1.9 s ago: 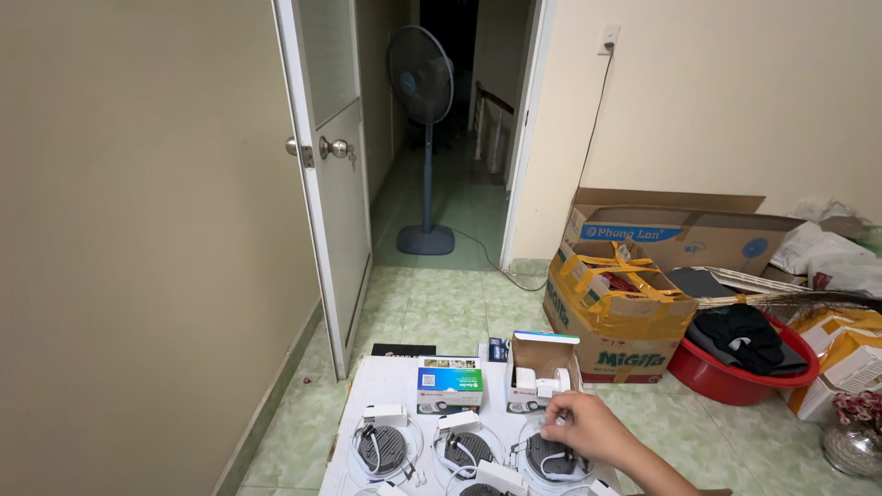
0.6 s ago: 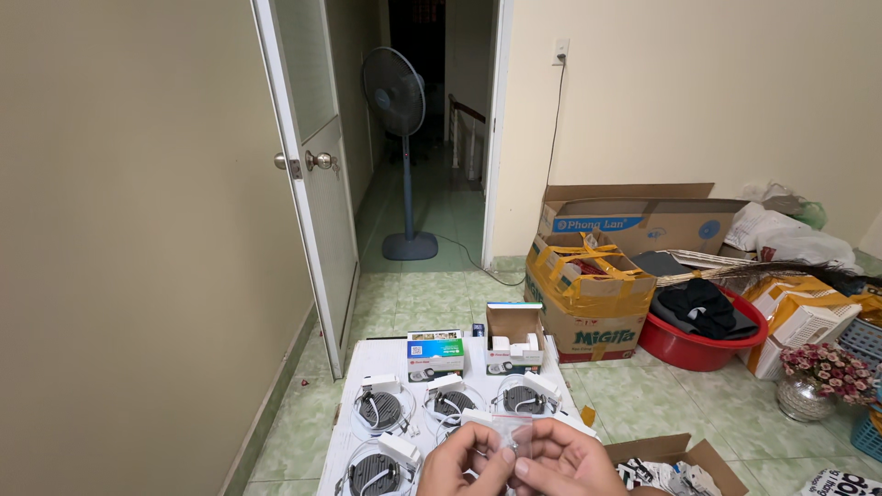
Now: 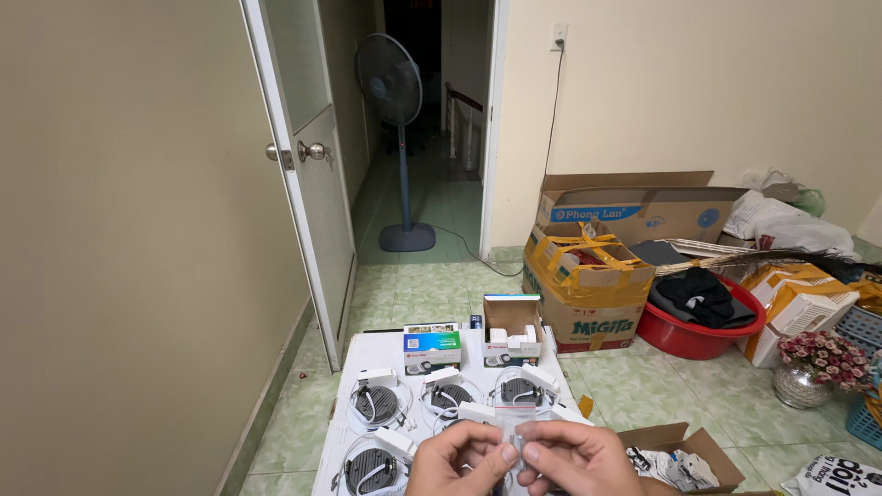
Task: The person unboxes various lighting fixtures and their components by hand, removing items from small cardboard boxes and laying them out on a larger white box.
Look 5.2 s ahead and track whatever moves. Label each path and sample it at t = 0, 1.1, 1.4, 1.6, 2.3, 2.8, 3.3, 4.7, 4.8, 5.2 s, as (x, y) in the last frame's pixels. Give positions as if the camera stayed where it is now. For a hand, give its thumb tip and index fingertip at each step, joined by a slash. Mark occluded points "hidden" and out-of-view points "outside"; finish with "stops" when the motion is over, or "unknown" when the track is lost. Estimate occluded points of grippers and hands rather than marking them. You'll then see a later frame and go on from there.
small clear plastic bag of screws: (514, 433) (516, 437) (517, 441) (518, 439) (520, 446) (526, 436) (515, 340) hidden hidden hidden
left hand: (513, 450)/(507, 442) (515, 453)/(491, 431) (517, 457)/(498, 432) (518, 457)/(503, 431) (503, 449)/(511, 435) (510, 455)/(495, 448) (484, 443)/(474, 424) unknown
right hand: (528, 455)/(516, 434) (524, 468)/(525, 419) (525, 461)/(522, 440) (524, 459)/(520, 444) (538, 452)/(525, 436) (525, 467)/(546, 450) (511, 351)/(506, 341) (528, 320)/(521, 324) (525, 323)/(519, 327) (520, 319)/(511, 322)

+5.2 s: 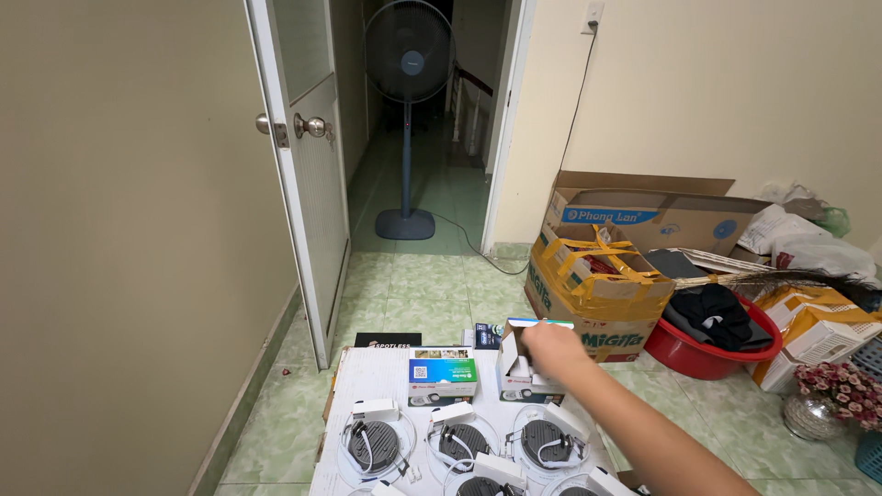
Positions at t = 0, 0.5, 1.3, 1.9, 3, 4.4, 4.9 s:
right hand: (543, 351)/(532, 353) (591, 375)/(582, 377) (557, 380)/(567, 327) (551, 387)/(547, 369) (552, 398)/(545, 378) (541, 397)/(548, 399) (546, 412)/(540, 353)

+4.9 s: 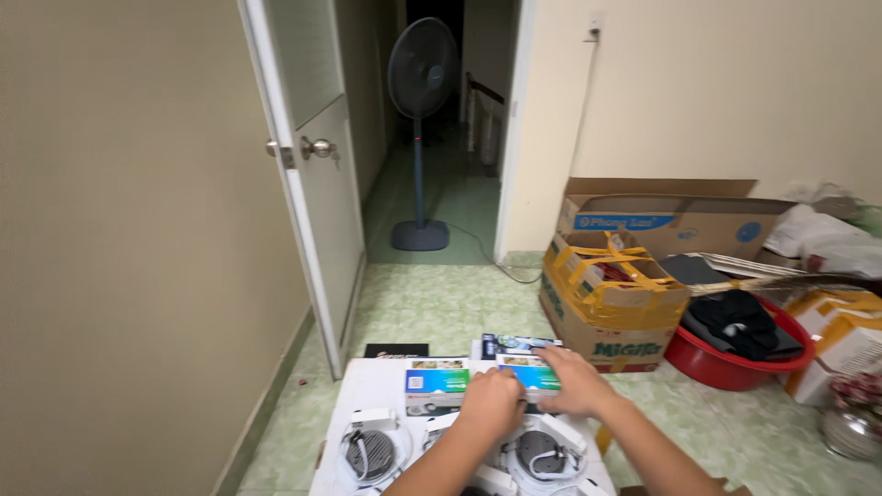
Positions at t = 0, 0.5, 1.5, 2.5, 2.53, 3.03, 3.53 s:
small blue-green spotlight box: (528, 379) (526, 353) (435, 354) (277, 389) (253, 405) outside outside
left hand: (520, 402)/(515, 399) (422, 411)/(417, 347) (415, 338)/(422, 360) (228, 417)/(236, 407) (206, 434)/(215, 417) outside outside
right hand: (537, 408)/(532, 351) (535, 386)/(535, 330) (451, 335)/(471, 337) (299, 384)/(298, 384) (274, 401)/(276, 402) outside outside

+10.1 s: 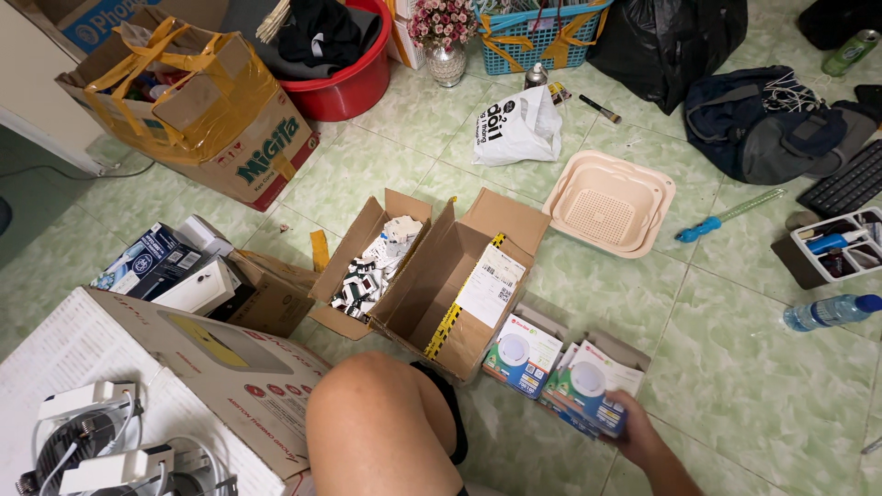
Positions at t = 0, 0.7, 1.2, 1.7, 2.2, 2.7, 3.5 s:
bunch of three open downlight boxes: (594, 386) (562, 264) (36, 321) (18, 322) outside outside outside
right hand: (605, 395)/(602, 395) (624, 303)/(608, 284) (181, 288)/(160, 254) (78, 353)/(77, 278) (103, 359)/(75, 283) (94, 354)/(79, 291) outside/(20, 283)

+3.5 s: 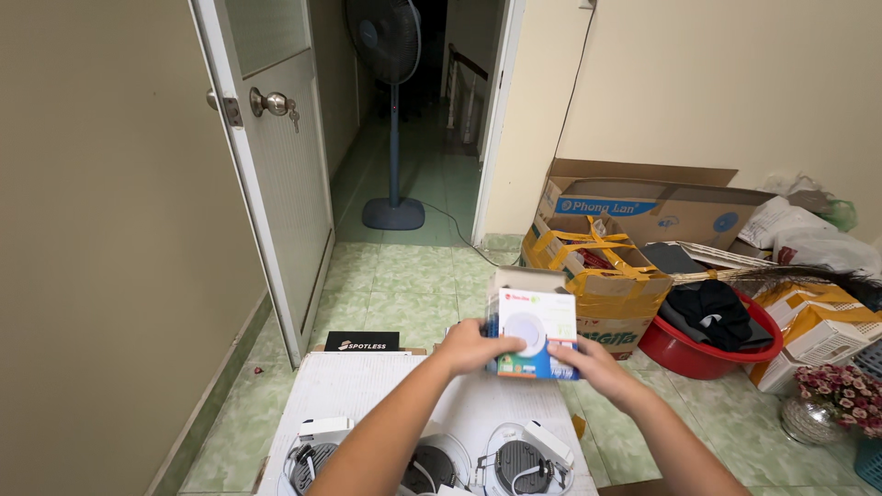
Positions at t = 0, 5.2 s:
left hand: (522, 349)/(493, 332) outside/(478, 441)
right hand: (548, 352)/(545, 349) outside

